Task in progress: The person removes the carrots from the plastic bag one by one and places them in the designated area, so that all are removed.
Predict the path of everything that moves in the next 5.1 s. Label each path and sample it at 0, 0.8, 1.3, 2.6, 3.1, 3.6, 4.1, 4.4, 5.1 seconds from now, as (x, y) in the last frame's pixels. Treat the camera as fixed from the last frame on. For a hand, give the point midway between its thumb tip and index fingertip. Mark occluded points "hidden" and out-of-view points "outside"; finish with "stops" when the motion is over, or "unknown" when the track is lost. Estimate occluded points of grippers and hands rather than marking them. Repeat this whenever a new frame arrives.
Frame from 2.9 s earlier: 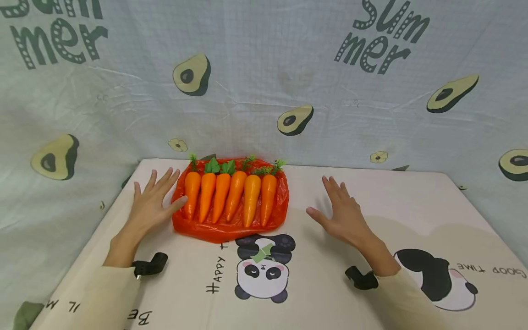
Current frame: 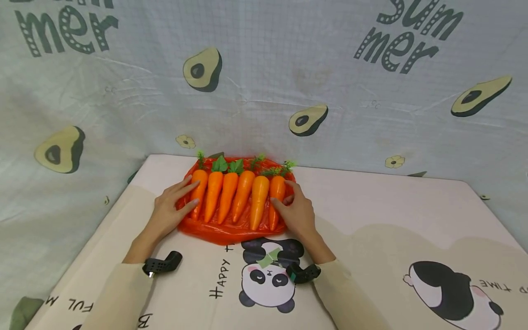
orange toy carrot: (276, 198) (278, 195) (284, 186) (308, 187) (307, 193) (307, 195) stops
right hand: (275, 190) (278, 187) (284, 177) (308, 176) (308, 183) (308, 185) stops

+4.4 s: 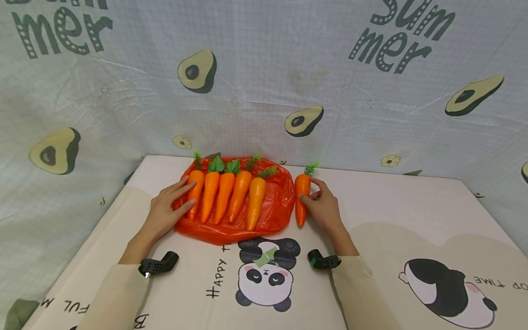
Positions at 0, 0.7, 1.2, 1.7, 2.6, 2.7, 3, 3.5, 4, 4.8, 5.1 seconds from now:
right hand: (302, 187) (304, 187) (304, 188) (305, 187) (308, 186) (309, 185) (309, 181) (301, 176) (277, 176) (258, 186) (258, 188)

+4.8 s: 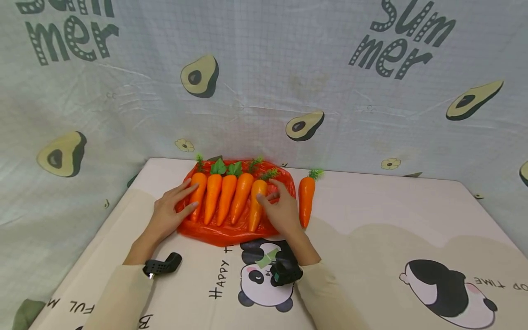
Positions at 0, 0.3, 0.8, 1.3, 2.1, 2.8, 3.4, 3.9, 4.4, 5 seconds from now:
yellow-orange toy carrot: (257, 202) (257, 202) (257, 202) (257, 201) (257, 202) (257, 203) (261, 197) (265, 192) (284, 190) (309, 191)
right hand: (260, 188) (259, 189) (257, 191) (256, 192) (255, 192) (255, 193) (261, 187) (267, 181) (285, 179) (311, 180)

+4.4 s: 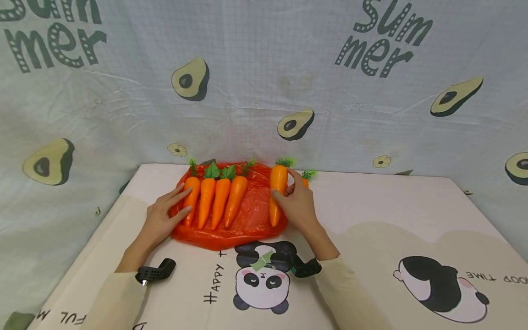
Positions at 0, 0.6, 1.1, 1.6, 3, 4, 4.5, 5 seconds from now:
yellow-orange toy carrot: (277, 191) (303, 190) (316, 189) (316, 195) (317, 201) stops
right hand: (277, 179) (303, 180) (317, 180) (318, 186) stops

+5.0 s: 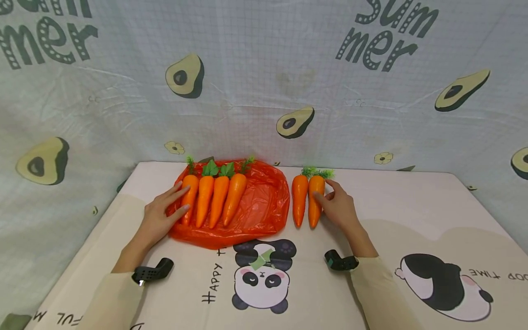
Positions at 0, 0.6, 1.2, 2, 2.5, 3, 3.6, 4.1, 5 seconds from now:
right hand: (318, 187) (323, 182) (317, 175) (279, 171) (258, 173) (241, 179) (233, 185) stops

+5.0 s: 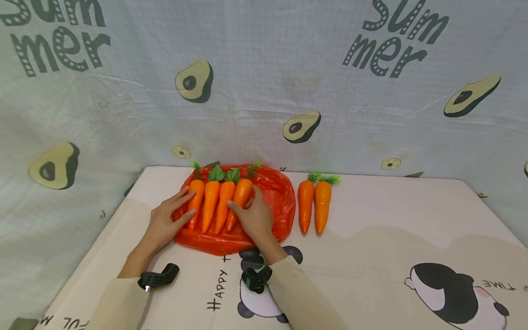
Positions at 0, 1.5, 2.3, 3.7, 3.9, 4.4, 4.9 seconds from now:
orange toy carrot: (239, 201) (243, 199) (245, 198) (315, 188) (326, 191) (342, 200) (341, 206)
right hand: (238, 194) (241, 193) (244, 192) (314, 182) (327, 187) (342, 195) (341, 200)

